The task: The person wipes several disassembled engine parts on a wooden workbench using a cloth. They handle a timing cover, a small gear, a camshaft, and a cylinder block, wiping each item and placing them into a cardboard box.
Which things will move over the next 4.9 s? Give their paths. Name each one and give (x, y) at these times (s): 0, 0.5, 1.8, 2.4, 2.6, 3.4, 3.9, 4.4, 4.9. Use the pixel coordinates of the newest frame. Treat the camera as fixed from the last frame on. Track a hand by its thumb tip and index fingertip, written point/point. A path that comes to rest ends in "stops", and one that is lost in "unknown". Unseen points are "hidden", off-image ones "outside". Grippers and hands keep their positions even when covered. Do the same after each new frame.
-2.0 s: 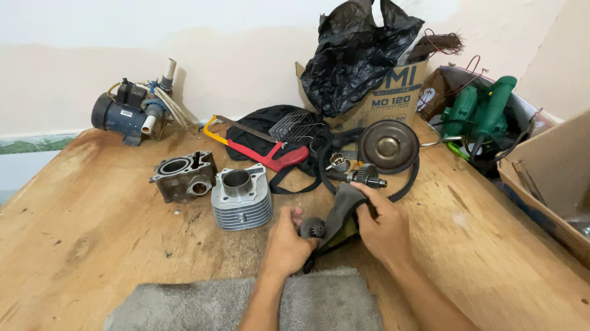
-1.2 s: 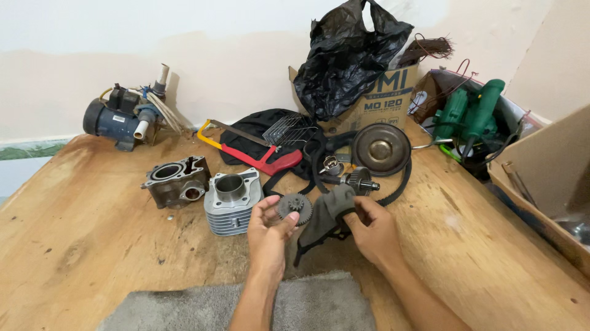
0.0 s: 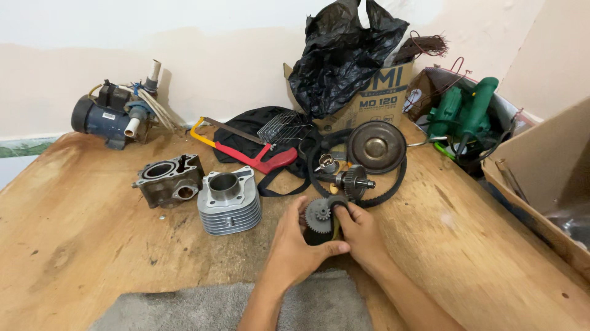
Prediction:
grey and yellow-green wiping cloth: (330, 228) (323, 231) (322, 235) (335, 244) (338, 229) (330, 245) (327, 252) (326, 250) (331, 251)
left hand: (347, 246)/(304, 196) (309, 213)/(295, 209) (309, 216)/(305, 211) (333, 239)/(323, 215) (327, 226)/(318, 206) (327, 224)/(316, 204) (325, 236)/(319, 205) (326, 234)/(315, 208) (332, 236)/(319, 213)
right hand: (337, 207)/(329, 210) (340, 206)/(330, 208) (336, 215)/(325, 211) (344, 206)/(331, 212) (360, 198)/(343, 204) (337, 211)/(333, 214) (326, 219)/(320, 218) (333, 227)/(325, 216) (339, 210)/(325, 207)

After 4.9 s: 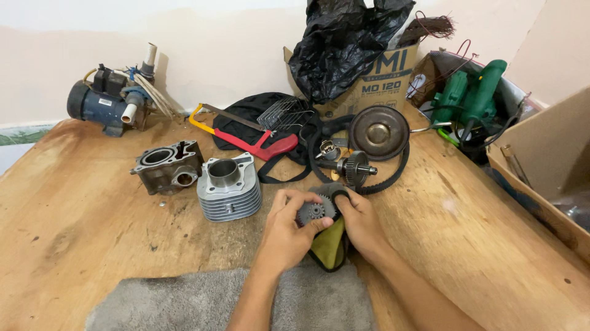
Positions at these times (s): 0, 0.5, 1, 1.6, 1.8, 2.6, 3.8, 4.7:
small metal gear on a short shaft: (316, 210) (297, 196) (314, 205) (315, 200) (315, 201) (313, 202) (319, 205) (316, 200)
left hand: (331, 222)/(318, 199) (310, 201)/(294, 186) (330, 219)/(312, 188) (318, 210)/(311, 189) (319, 210)/(311, 190) (322, 208)/(313, 188) (329, 215)/(319, 194) (322, 204)/(311, 188)
right hand: (338, 196)/(324, 194) (340, 196)/(331, 197) (332, 200)/(325, 201) (329, 205)/(324, 201) (330, 207)/(324, 201) (331, 202)/(323, 198) (336, 194)/(329, 196) (341, 188)/(326, 190)

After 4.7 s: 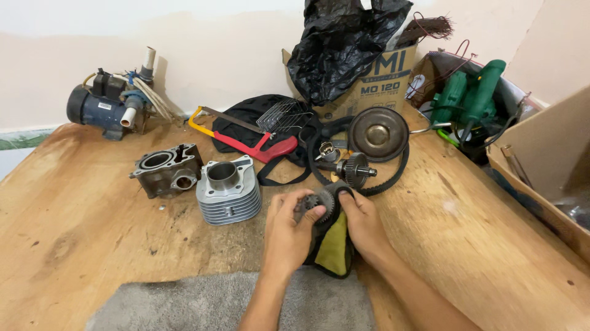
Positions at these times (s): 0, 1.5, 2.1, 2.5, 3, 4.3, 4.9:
small metal gear on a short shaft: (316, 204) (301, 195) (303, 198) (305, 203) (307, 211) (312, 206) (301, 200)
grey and yellow-green wiping cloth: (333, 237) (320, 238) (324, 235) (327, 238) (323, 203) (328, 227) (325, 225)
left hand: (322, 208)/(310, 191) (298, 199)/(297, 192) (300, 200)/(298, 192) (295, 201)/(300, 196) (300, 206)/(306, 204) (309, 212)/(305, 198) (294, 199)/(296, 192)
right hand: (341, 191)/(326, 193) (322, 214)/(327, 220) (324, 214)/(319, 209) (330, 212)/(320, 199) (338, 211)/(322, 198) (331, 208)/(319, 203) (339, 213)/(318, 195)

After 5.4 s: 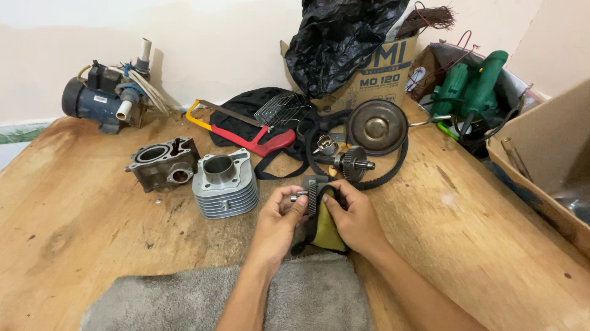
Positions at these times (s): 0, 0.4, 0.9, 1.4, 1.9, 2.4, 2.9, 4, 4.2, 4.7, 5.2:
small metal gear on a short shaft: (311, 196) (295, 188) (315, 197) (336, 179) (359, 163) (440, 132) (574, 135) hidden hidden hidden hidden
left hand: (303, 198)/(304, 191) (282, 189)/(288, 184) (296, 194)/(307, 191) (299, 187)/(311, 187) (295, 150)/(321, 153) (374, 115)/(393, 122) (493, 112)/(502, 124) outside outside outside outside
right hand: (324, 198)/(320, 193) (332, 195)/(333, 179) (302, 217)/(313, 171) (334, 174)/(336, 171) (370, 149)/(357, 171) (457, 114)/(432, 135) outside/(555, 140) outside outside outside outside

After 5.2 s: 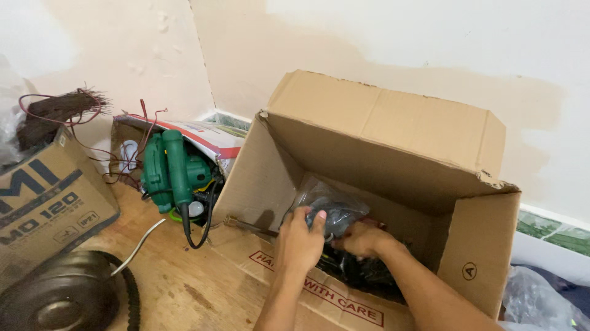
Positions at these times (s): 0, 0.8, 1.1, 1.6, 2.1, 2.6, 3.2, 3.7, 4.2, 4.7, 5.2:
clear plastic bag of parts: (330, 208) (322, 245) (322, 245) (322, 245) (322, 245) (322, 245) (322, 245) hidden hidden hidden hidden
left hand: (321, 213)/(306, 208) (191, 199)/(219, 174) (105, 258)/(147, 213) outside outside outside outside outside outside outside outside
right hand: (334, 244)/(346, 246) (312, 164)/(282, 166) (221, 206)/(198, 203) (98, 313)/(86, 306) outside outside outside outside outside outside outside

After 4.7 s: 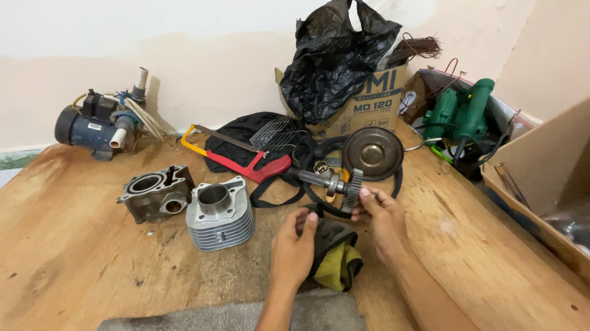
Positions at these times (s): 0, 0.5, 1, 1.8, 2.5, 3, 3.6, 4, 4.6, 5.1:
grey and yellow-green wiping cloth: (334, 254) (334, 254) (334, 254) (352, 228) (331, 240) (323, 222) (327, 240) (330, 241) (329, 242) (315, 237)
long camshaft with gear and bearing: (337, 186) (294, 210) (282, 219) (289, 222) (292, 224) (294, 223) (298, 219) (302, 218) (302, 220) (290, 223)
left hand: (313, 214)/(306, 209) (270, 205)/(283, 216) (259, 206)/(268, 222) (284, 208)/(277, 210) (288, 211)/(283, 211) (297, 212)/(286, 210) (299, 216)/(288, 207) (306, 226)/(293, 207) (320, 256)/(292, 214) (322, 257)/(284, 222)
right hand: (364, 190)/(354, 190) (322, 210)/(313, 210) (323, 216)/(325, 211) (377, 200)/(371, 184) (328, 236)/(332, 223) (335, 225)/(332, 190) (319, 252)/(315, 218) (332, 248)/(321, 220) (335, 246)/(322, 230) (324, 253)/(312, 231)

